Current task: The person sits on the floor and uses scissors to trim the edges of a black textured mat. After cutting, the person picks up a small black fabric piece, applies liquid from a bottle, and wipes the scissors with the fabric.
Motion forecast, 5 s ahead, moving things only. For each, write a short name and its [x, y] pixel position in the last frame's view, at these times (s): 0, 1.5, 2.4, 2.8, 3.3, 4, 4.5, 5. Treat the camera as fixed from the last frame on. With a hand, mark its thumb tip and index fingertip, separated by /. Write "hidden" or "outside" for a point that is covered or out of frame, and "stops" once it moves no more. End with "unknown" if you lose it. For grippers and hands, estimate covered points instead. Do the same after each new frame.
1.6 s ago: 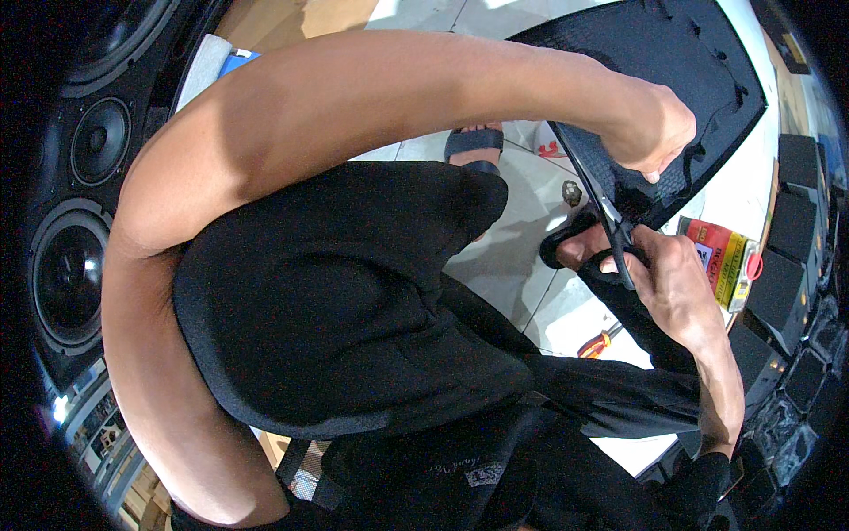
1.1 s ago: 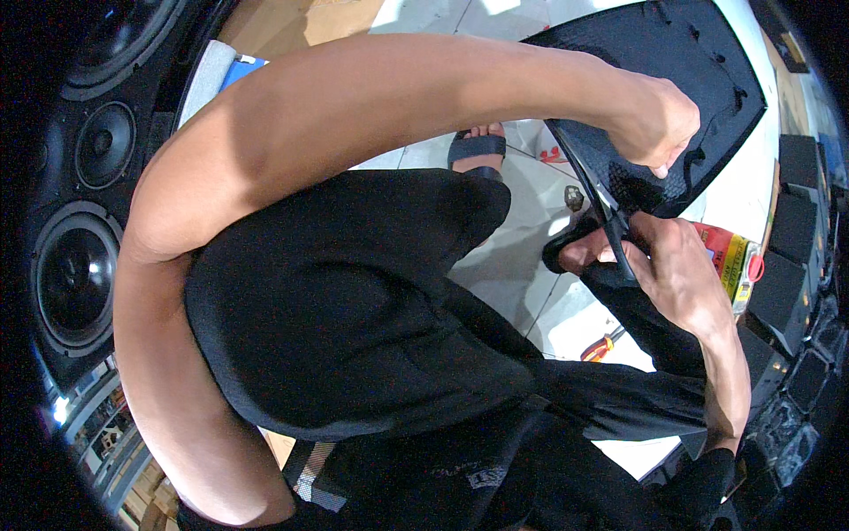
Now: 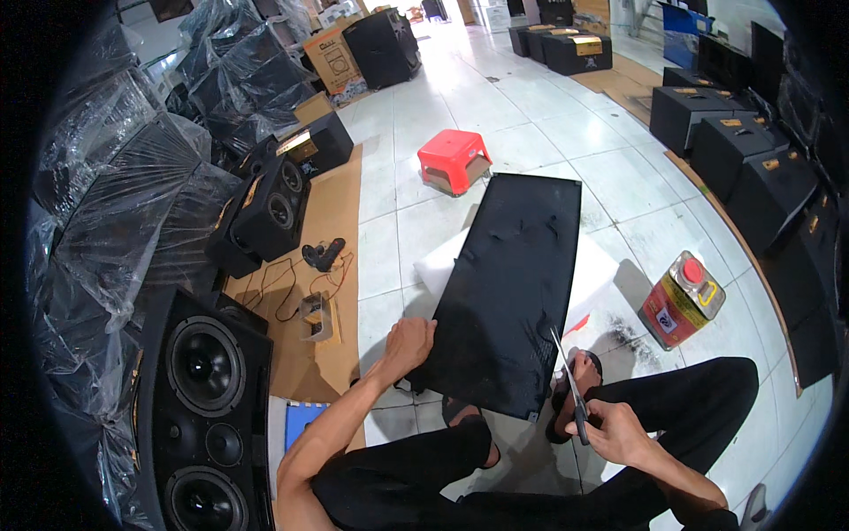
black-handled scissors: [573, 388] [562, 415] [541, 414] [542, 411] [531, 407] [528, 405] [521, 408] [566, 396]
black mesh speaker grille panel: [507, 285] [509, 332] stops
black fabric offcut strips: [497, 312] [527, 364] [526, 363] [525, 363] [527, 361] [527, 361] [526, 362] [521, 366]
left hand: [435, 322]/[422, 335] [482, 397]/[480, 392] [482, 398]/[480, 394] [482, 396]/[479, 390] [484, 392]/[480, 388] [485, 391]/[479, 388] [485, 388]/[480, 384] [469, 367]/[468, 358]
right hand: [567, 428]/[589, 425] [590, 424]/[599, 410] [567, 426]/[575, 409] [567, 422]/[575, 404] [557, 418]/[564, 402] [554, 415]/[560, 399] [547, 419]/[554, 404] [594, 409]/[599, 394]

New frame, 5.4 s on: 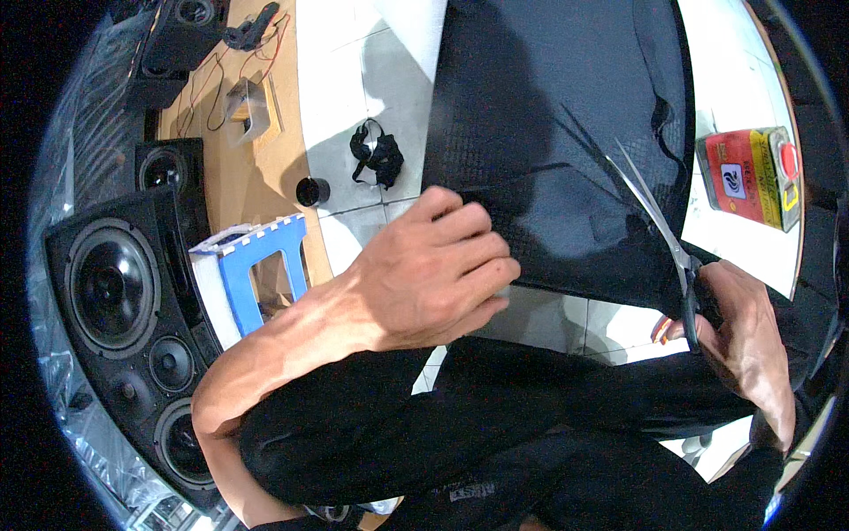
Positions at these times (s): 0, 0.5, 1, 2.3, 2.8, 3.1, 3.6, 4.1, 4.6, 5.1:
black-handled scissors: [677, 252] [665, 260] [665, 259] [586, 261] [571, 266] [580, 251] [578, 265] [713, 241] [744, 227] [755, 201]
black mesh speaker grille panel: [560, 126] [559, 135] [558, 130] [555, 119] [551, 122] [554, 120] [552, 122] [564, 135] [580, 134] [590, 85]
left hand: [489, 293]/[504, 271] [451, 290]/[455, 266] [459, 288]/[466, 264] [445, 187]/[423, 188] [457, 220]/[437, 192] [447, 209]/[435, 185] [442, 205]/[436, 188] [460, 232]/[447, 132] [488, 260]/[573, 144] [604, 274]/[667, 177]
right hand: [669, 333]/[702, 301] [677, 334]/[700, 307] [660, 341]/[701, 304] [646, 288]/[661, 274] [638, 283]/[652, 268] [640, 268]/[657, 256] [651, 280]/[662, 262] [724, 304]/[751, 280] [735, 289]/[754, 273] [739, 248]/[749, 250]

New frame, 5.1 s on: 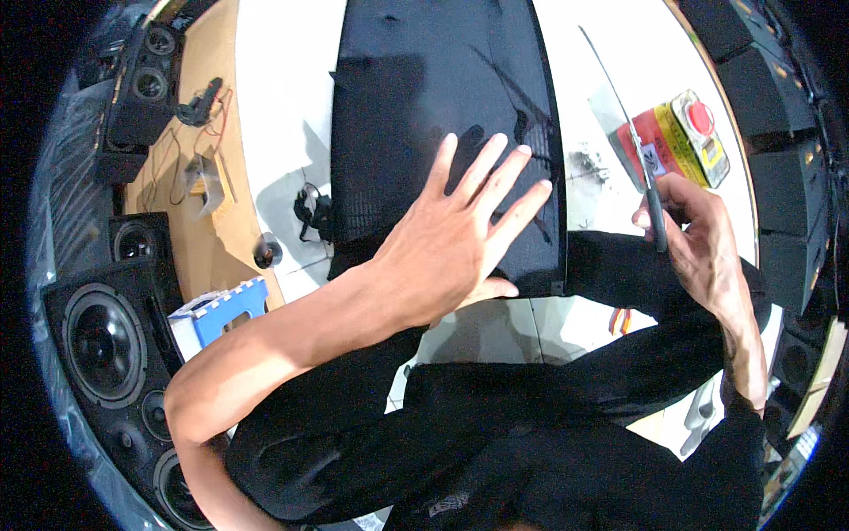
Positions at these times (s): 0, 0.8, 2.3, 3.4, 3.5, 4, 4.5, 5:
black-handled scissors: [643, 166] [619, 183] [525, 306] [506, 289] [525, 283] [664, 249] [650, 240] [671, 253]
black mesh speaker grille panel: [444, 119] [448, 136] [448, 177] [434, 169] [431, 169] [449, 127] stops
black fabric offcut strips: [528, 139] [528, 139] [470, 209] [471, 209] [473, 207] [393, 155] [459, 72] [529, 142]
left hand: [502, 277]/[532, 175] [353, 184]/[338, 212] [411, 288]/[406, 277] [413, 273]/[407, 266] [410, 263]/[404, 254] [311, 111]/[325, 114] [382, 25]/[331, 14] [521, 172]/[519, 159]
right hand: [633, 216]/[653, 216] [585, 216]/[596, 216] [572, 330]/[586, 308] [560, 293]/[564, 277] [575, 294]/[579, 273] [634, 290]/[667, 267] [617, 286]/[646, 274] [636, 286]/[656, 272]

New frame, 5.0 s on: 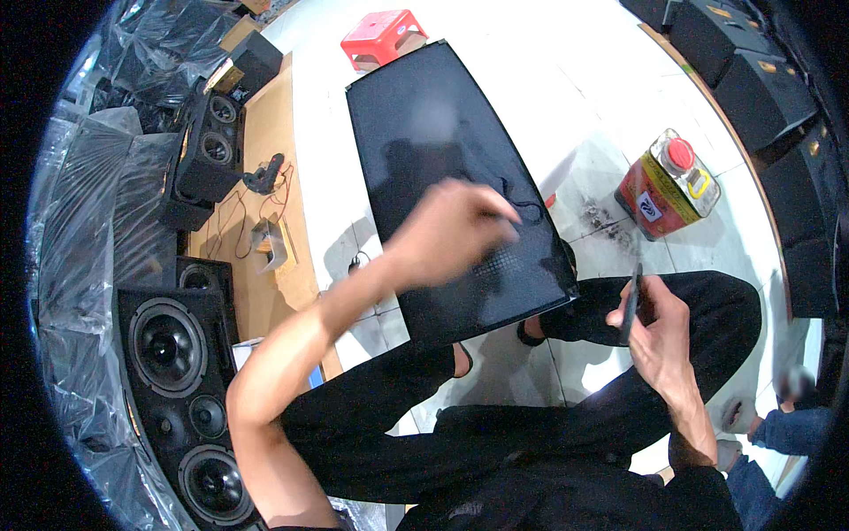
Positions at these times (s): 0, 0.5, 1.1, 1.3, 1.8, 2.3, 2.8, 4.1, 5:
black-handled scissors: [634, 281] [644, 285] [809, 160] hidden [711, 145] [691, 159] [684, 167] [676, 157] [735, 158]
black mesh speaker grille panel: [454, 183] [454, 183] [450, 196] [455, 200] [455, 195] [454, 194] [449, 191] [355, 205] [441, 238]
black fabric offcut strips: [517, 212] [593, 330] [766, 239] [775, 224] [692, 204] [582, 219] stops
left hand: [497, 237]/[497, 227] [557, 368]/[568, 337] [391, 242]/[371, 249] [392, 242]/[382, 258] [387, 243]/[386, 260] [385, 245]/[387, 264] [388, 244]/[390, 266] [328, 206]/[311, 216] [514, 325]/[492, 320]
right hand: [601, 314]/[628, 302] [588, 383]/[591, 346] [753, 204]/[759, 185] [780, 192]/[786, 173] [676, 186]/[680, 177] [678, 186]/[696, 196] [668, 194]/[678, 196] [663, 194]/[675, 200] [709, 181]/[706, 191]

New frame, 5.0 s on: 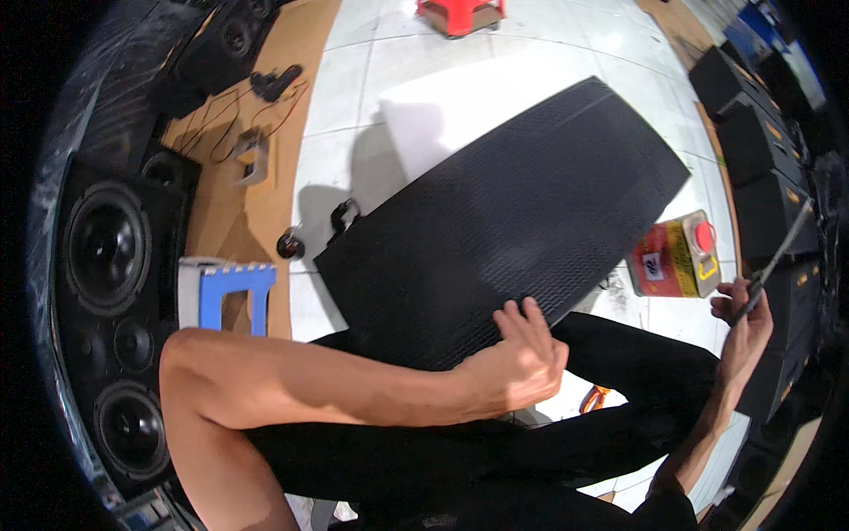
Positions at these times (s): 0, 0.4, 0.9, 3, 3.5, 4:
black-handled scissors: [767, 272] [758, 270] [750, 268] [760, 271] [717, 203] [667, 147]
black mesh speaker grille panel: [504, 226] [509, 222] [539, 214] [467, 162] [489, 176] [482, 148]
left hand: [542, 341]/[522, 329] [532, 342]/[515, 332] [516, 339]/[506, 332] [397, 122]/[373, 125] [543, 176]/[525, 136] [458, 292]/[462, 252]

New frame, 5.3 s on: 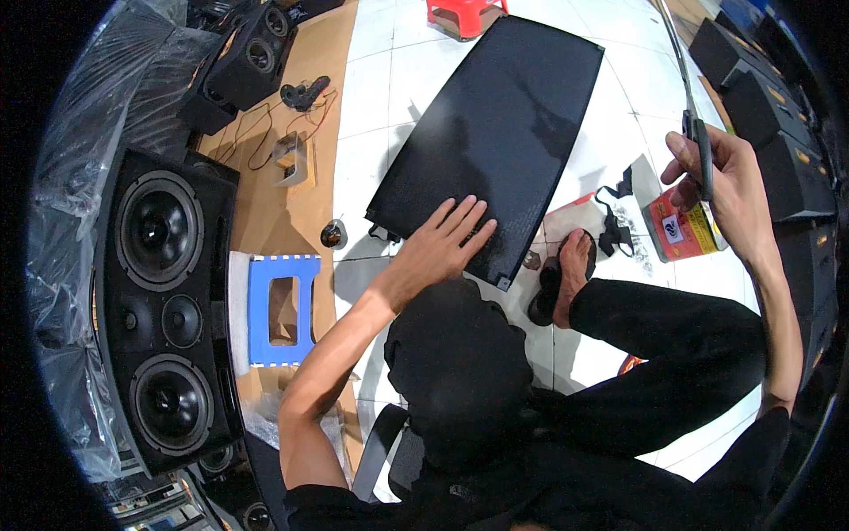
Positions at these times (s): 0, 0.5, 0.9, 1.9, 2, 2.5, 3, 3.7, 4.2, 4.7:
black-handled scissors: [692, 113] [581, 171] [482, 185] [527, 40] [526, 39] [561, 42] [548, 40] [553, 40] [587, 51] [618, 66]
black mesh speaker grille panel: [491, 146] [487, 147] [478, 157] [513, 177] [512, 178] [509, 174] [501, 167] [492, 143] [493, 138] [498, 136]
left hand: [465, 252]/[491, 221] [459, 283]/[477, 228] [384, 250]/[390, 250] [478, 283]/[475, 271] [477, 283]/[474, 270] [479, 279]/[473, 265] [474, 275]/[464, 261] [406, 233]/[430, 238] [400, 229]/[436, 236] [399, 225]/[438, 237]
right hand: [668, 139]/[675, 163] [611, 209]/[622, 204] [518, 189]/[529, 175] [535, 51]/[552, 53] [534, 48]/[550, 51] [567, 51]/[585, 58] [556, 48]/[572, 54] [561, 47]/[577, 55] [595, 58]/[611, 67] [628, 73]/[644, 84]

